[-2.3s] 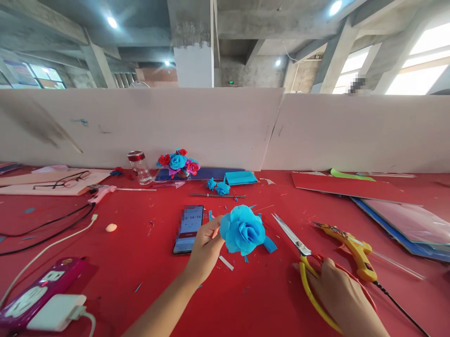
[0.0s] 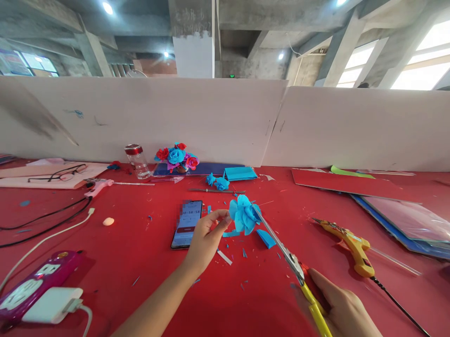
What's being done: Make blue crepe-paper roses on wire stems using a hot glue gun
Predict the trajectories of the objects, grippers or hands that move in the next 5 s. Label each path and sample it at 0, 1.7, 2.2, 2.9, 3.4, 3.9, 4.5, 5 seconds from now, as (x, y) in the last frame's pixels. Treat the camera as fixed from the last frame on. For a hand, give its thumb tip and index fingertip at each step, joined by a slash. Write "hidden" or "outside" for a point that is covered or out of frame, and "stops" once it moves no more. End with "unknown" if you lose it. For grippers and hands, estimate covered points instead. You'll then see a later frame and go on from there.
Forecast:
blue crepe-paper rose on wire stem: (245, 215) (246, 219) (245, 218) (245, 218) (246, 218) (245, 218) (247, 223) (248, 225)
scissors with yellow and red handles: (300, 275) (311, 279) (307, 278) (307, 279) (306, 278) (301, 270) (296, 262) (311, 264)
left hand: (232, 215)/(238, 218) (232, 215)/(238, 217) (231, 215)/(236, 216) (232, 215)/(237, 216) (232, 215)/(236, 217) (232, 214)/(239, 216) (233, 217)/(241, 221) (234, 218)/(237, 228)
right hand: (293, 286)/(307, 303) (303, 301)/(308, 284) (298, 298)/(303, 279) (307, 297)/(302, 280) (300, 297)/(302, 288) unknown

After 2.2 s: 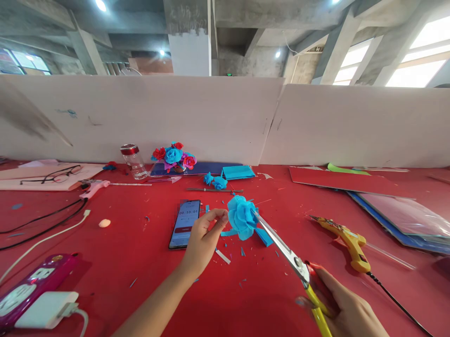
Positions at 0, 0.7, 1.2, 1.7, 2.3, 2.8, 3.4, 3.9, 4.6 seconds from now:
blue crepe-paper rose on wire stem: (243, 217) (242, 217) (243, 217) (242, 216) (244, 221) (245, 223) (246, 224) (232, 222) (240, 234)
scissors with yellow and red handles: (304, 275) (304, 276) (304, 275) (299, 267) (294, 259) (309, 261) stops
left hand: (229, 214)/(233, 215) (229, 214)/(234, 215) (229, 214)/(234, 216) (229, 213)/(236, 215) (230, 216)/(238, 219) (231, 217)/(235, 227) (231, 216)/(234, 229) (229, 219)/(224, 232) (235, 223)/(233, 239)

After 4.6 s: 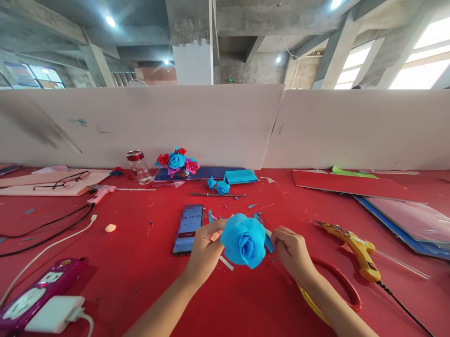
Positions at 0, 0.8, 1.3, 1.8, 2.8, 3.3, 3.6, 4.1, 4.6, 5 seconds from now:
blue crepe-paper rose on wire stem: (243, 241) (245, 247) (243, 242) (243, 239) (243, 231) (235, 228) (248, 245) (203, 205) (202, 202) (205, 204)
left hand: (238, 229)/(236, 246) (240, 231)/(240, 244) (240, 233)/(236, 247) (240, 234)/(234, 247) (237, 235)/(230, 248) (233, 235)/(223, 250) (239, 245)/(231, 260) (218, 213)/(217, 213) stops
right hand: (279, 240)/(274, 249) (276, 246)/(270, 255) (274, 242)/(268, 253) (274, 243)/(268, 253) (273, 244)/(268, 254) (272, 243)/(267, 253) (254, 254)/(252, 260) (256, 242)/(254, 252) (266, 230)/(261, 236) (250, 248)/(252, 264)

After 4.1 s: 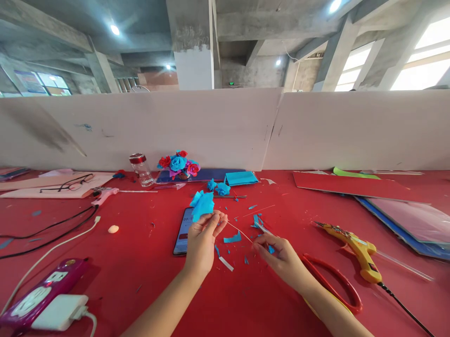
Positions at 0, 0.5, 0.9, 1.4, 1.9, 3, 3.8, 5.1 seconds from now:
blue crepe-paper rose on wire stem: (203, 206) (202, 203) (205, 205) (224, 228) (232, 231) (212, 172) (241, 244) hidden
left hand: (217, 213)/(217, 214) (217, 213)/(216, 212) (218, 213)/(217, 214) (220, 227)/(209, 247) (223, 228)/(223, 244) (214, 170)/(213, 168) (239, 255)/(239, 265) (250, 230)/(258, 219)
right hand: (255, 243)/(253, 253) (265, 230)/(261, 237) (249, 248)/(251, 265) (284, 220)/(282, 232) (271, 226)/(270, 234) (263, 234)/(258, 240) (248, 184)/(248, 179) unknown

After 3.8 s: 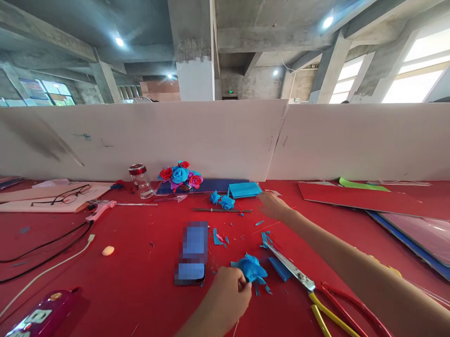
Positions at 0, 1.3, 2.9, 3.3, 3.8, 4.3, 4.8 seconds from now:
folded blue crepe-paper sheet: (245, 190) hidden (269, 293) (269, 282) (272, 283) (271, 261) (284, 291)
left hand: (248, 284)/(250, 296) (267, 265)/(272, 246) (281, 297)/(263, 252) (252, 260)/(242, 237) (252, 262)/(240, 231) (239, 247)/(234, 228) (249, 258)/(245, 242)

